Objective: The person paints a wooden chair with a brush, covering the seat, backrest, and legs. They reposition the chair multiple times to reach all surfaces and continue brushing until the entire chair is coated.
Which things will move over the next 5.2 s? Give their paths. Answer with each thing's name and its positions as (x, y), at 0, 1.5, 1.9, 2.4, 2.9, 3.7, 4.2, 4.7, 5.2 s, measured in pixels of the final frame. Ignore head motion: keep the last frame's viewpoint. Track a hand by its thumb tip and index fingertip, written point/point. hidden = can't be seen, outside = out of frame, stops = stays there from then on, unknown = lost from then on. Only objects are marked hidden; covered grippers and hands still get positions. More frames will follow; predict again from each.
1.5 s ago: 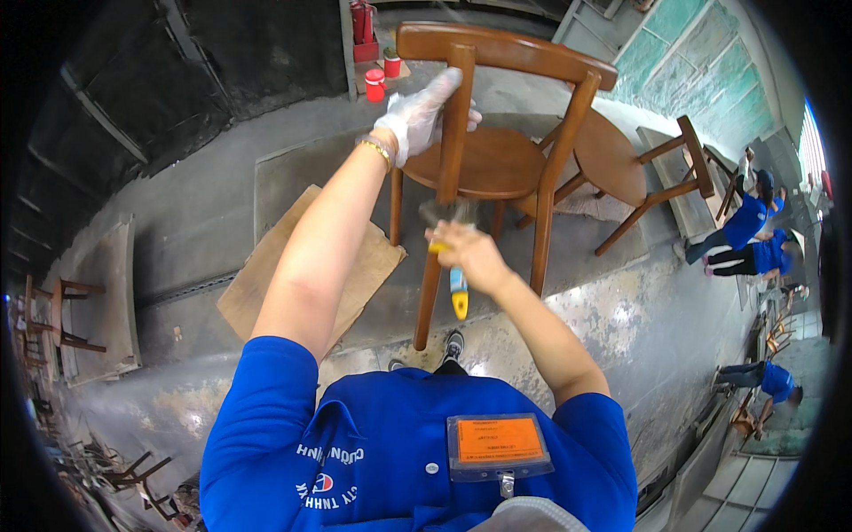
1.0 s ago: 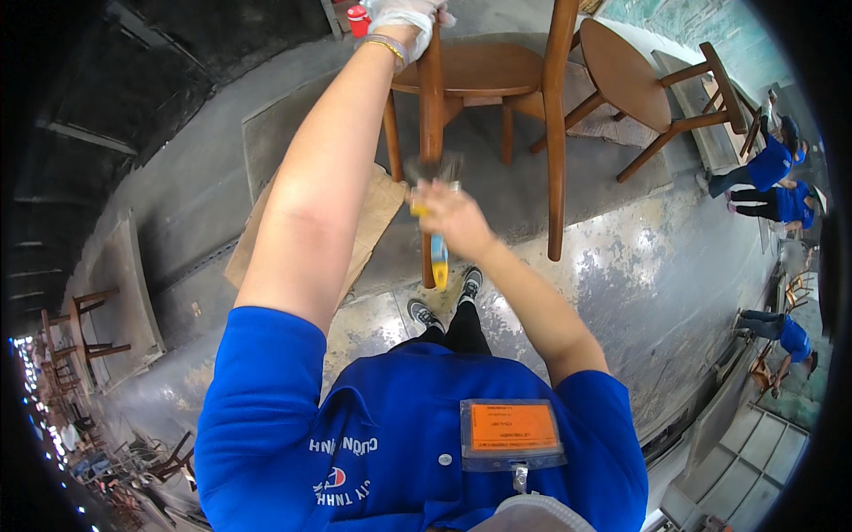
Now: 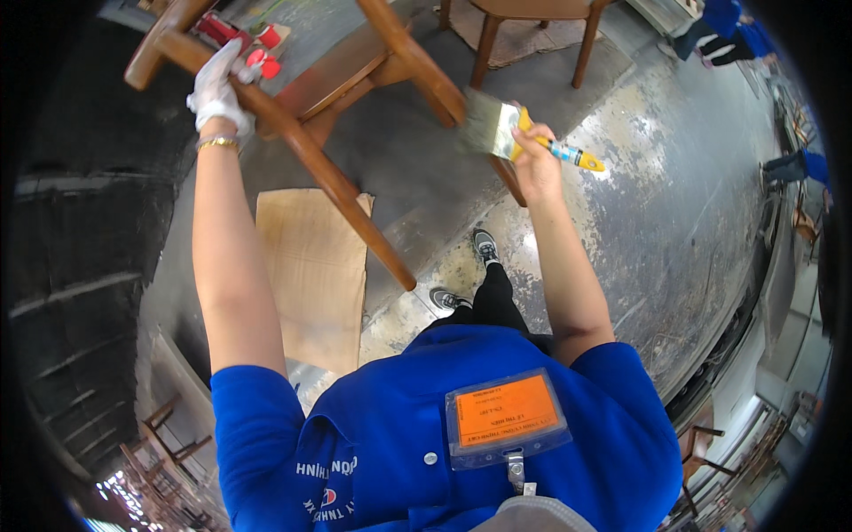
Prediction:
yellow-handled paintbrush: (519, 138) (583, 172) (598, 200) (603, 251) (554, 151) (498, 117) (444, 78) (360, 129) (393, 277)
brown wooden chair: (333, 82) (355, 115) (378, 119) (375, 142) (375, 152) (345, 84) (342, 86) (341, 88) (349, 100)
left hand: (237, 40)/(233, 62) (451, 105)/(443, 115) (496, 140)/(469, 124) (335, 233)/(333, 234) (348, 255)/(338, 256) (285, 136)/(268, 136) (284, 138)/(268, 139) (283, 144)/(277, 149) (284, 198)/(264, 163)
right hand: (511, 149)/(522, 152) (576, 171)/(579, 164) (591, 200)/(595, 194) (594, 250)/(598, 244) (551, 149)/(564, 150) (484, 113)/(494, 117) (430, 71)/(428, 79) (331, 136)/(335, 139) (399, 285)/(393, 290)

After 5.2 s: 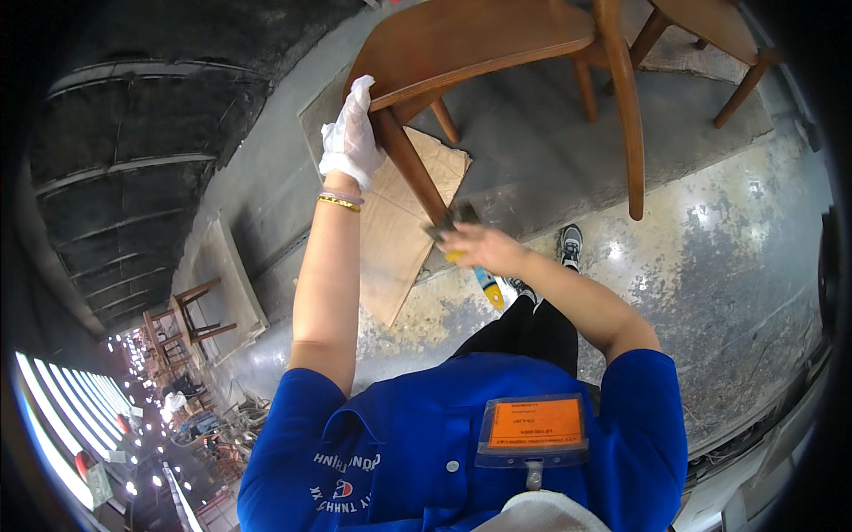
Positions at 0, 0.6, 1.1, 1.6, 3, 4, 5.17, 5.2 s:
yellow-handled paintbrush: (469, 253) (471, 273) (661, 195) (661, 201) (677, 272) (539, 240) (479, 456) (482, 460)
brown wooden chair: (477, 47) (474, 53) (530, 45) (507, 70) (434, 70) (443, 76) stops
left hand: (375, 133)/(360, 89) (361, 92)/(369, 77) (403, 151)/(364, 124) (409, 182)/(392, 159) (367, 127)/(363, 121) (486, 309)/(479, 307) (471, 449)/(473, 444) (473, 456)/(477, 451)
right hand: (471, 264)/(463, 266) (474, 283)/(470, 285) (653, 190)/(665, 196) (649, 197)/(656, 193) (649, 284)/(648, 277) (540, 255)/(536, 246) (454, 463)/(438, 474) (434, 479)/(420, 482)

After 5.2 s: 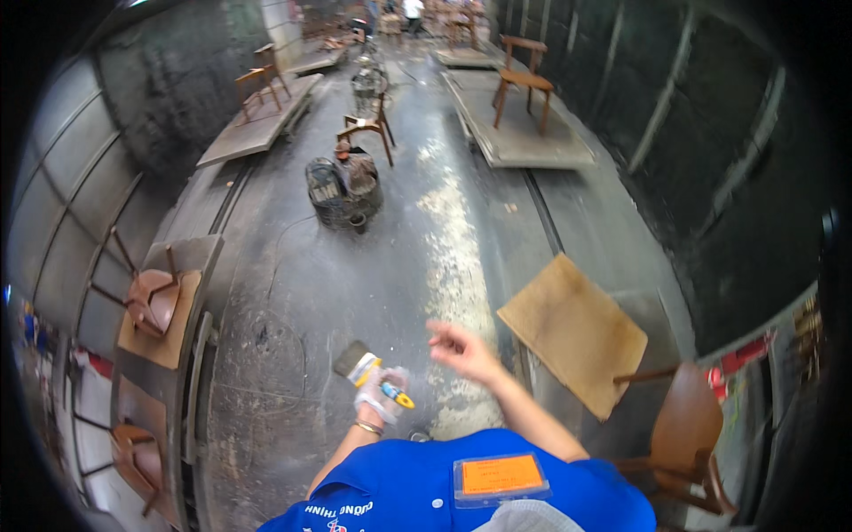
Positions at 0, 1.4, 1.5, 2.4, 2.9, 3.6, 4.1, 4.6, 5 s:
yellow-handled paintbrush: (371, 375) (364, 240) (363, 228) (381, 146) (423, 83) (424, 59) (442, 56) (457, 51) (461, 50)
left hand: (380, 366)/(387, 373) (364, 236)/(373, 240) (362, 223)/(370, 227) (385, 147)/(387, 153) (424, 84)/(426, 88) (424, 59)/(423, 64) (441, 56)/(438, 59) (457, 51)/(455, 54) (460, 50)/(458, 53)
right hand: (445, 355)/(431, 330) (530, 105)/(528, 115) (518, 91)/(515, 101) (482, 66)/(480, 74) (470, 73)/(468, 78) (440, 57)/(444, 57) (454, 51)/(459, 51) (473, 46)/(476, 42) (476, 46)/(480, 42)

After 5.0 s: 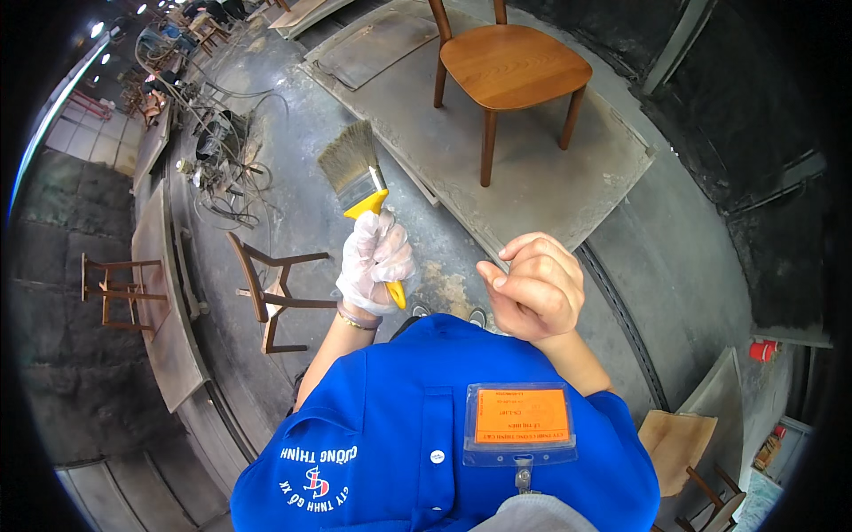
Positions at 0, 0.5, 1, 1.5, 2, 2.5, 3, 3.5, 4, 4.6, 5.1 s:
yellow-handled paintbrush: (367, 209) (420, 205) (514, 199) (587, 166) (533, 295) (536, 289) (573, 243) (636, 47) outside (599, 28) (583, 70)
brown wooden chair: (514, 66) (514, 66) (514, 66) (514, 66) (512, 80) (511, 84) (505, 85) stops
left hand: (365, 213)/(373, 240) (427, 194)/(444, 193) (483, 196)/(497, 221) (446, 111)/(460, 117) (510, 79)/(525, 90) (518, 90)/(524, 106) (475, 85)/(481, 102) (349, 174)/(348, 185) (368, 163)/(368, 163) (397, 137)/(393, 138) (346, 180)/(351, 179)
right hand: (468, 267)/(496, 278) (464, 242)/(452, 226) (520, 209)/(523, 194) (608, 168)/(599, 163) (548, 306)/(539, 300) (552, 299)/(542, 295) (593, 244)/(589, 229) (627, 44)/(636, 44) outside (589, 35)/(590, 35) (581, 79)/(579, 77)

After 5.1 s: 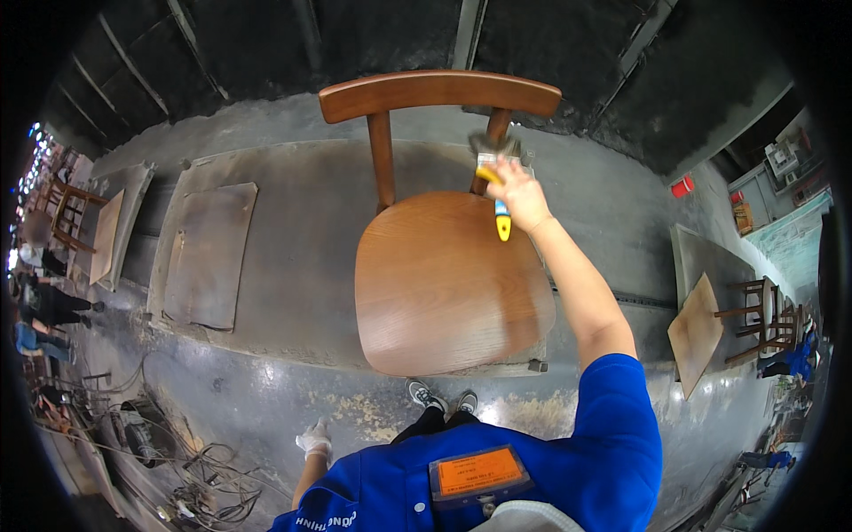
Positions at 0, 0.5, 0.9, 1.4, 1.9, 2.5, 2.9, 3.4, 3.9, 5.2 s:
yellow-handled paintbrush: (497, 180) (440, 194) (392, 190) (394, 181) (543, 105) (311, 130) (601, 133) (581, 368) (589, 345) (534, 231)
left hand: (324, 431)/(324, 423) (338, 417)/(338, 414) (344, 425)/(342, 428) (349, 432)/(350, 436) (344, 431)/(345, 429) (352, 403)/(350, 406) (351, 437)/(350, 433) (386, 361)/(364, 349) (359, 334)/(347, 335) (372, 428)/(357, 420)
right hand: (502, 193)/(498, 192) (444, 194)/(440, 195) (402, 200)/(398, 200) (396, 200)/(399, 199) (519, 106)/(525, 95) (324, 136)/(320, 135) (583, 143)/(578, 139) (586, 357)/(588, 359) (590, 346)/(594, 343) (543, 217)/(547, 219)

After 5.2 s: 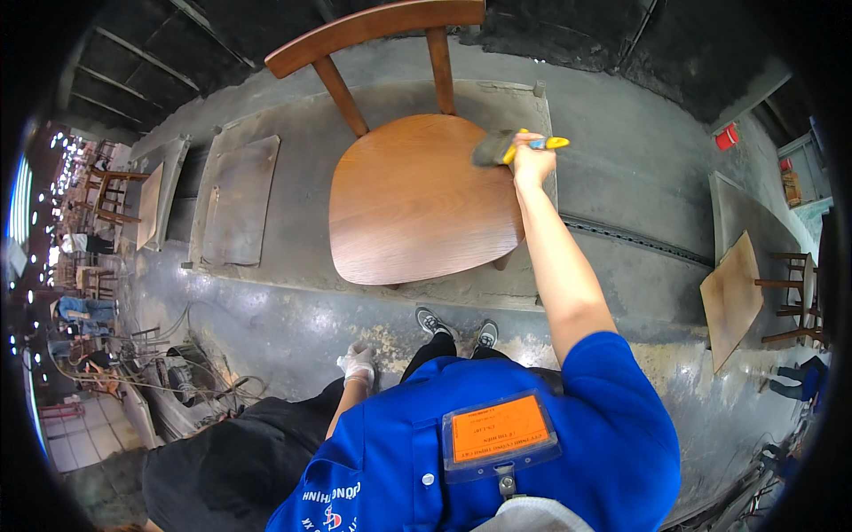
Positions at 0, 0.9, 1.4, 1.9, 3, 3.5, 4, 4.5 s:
yellow-handled paintbrush: (515, 148) (558, 233) (560, 248) (487, 292) (355, 294) (333, 248) (352, 161) (416, 87)
left hand: (372, 351)/(362, 344) (349, 334)/(346, 331) (352, 300)/(347, 294) (362, 348)/(357, 345) (404, 385)/(400, 384) (377, 359)/(374, 359) (358, 357)/(354, 353) (355, 363)/(351, 358)
right hand: (524, 133)/(528, 134) (565, 215)/(573, 215) (572, 249)/(578, 252) (490, 307)/(500, 305) (363, 298)/(367, 295) (343, 245)/(342, 242) (347, 175)/(345, 176) (407, 91)/(410, 89)

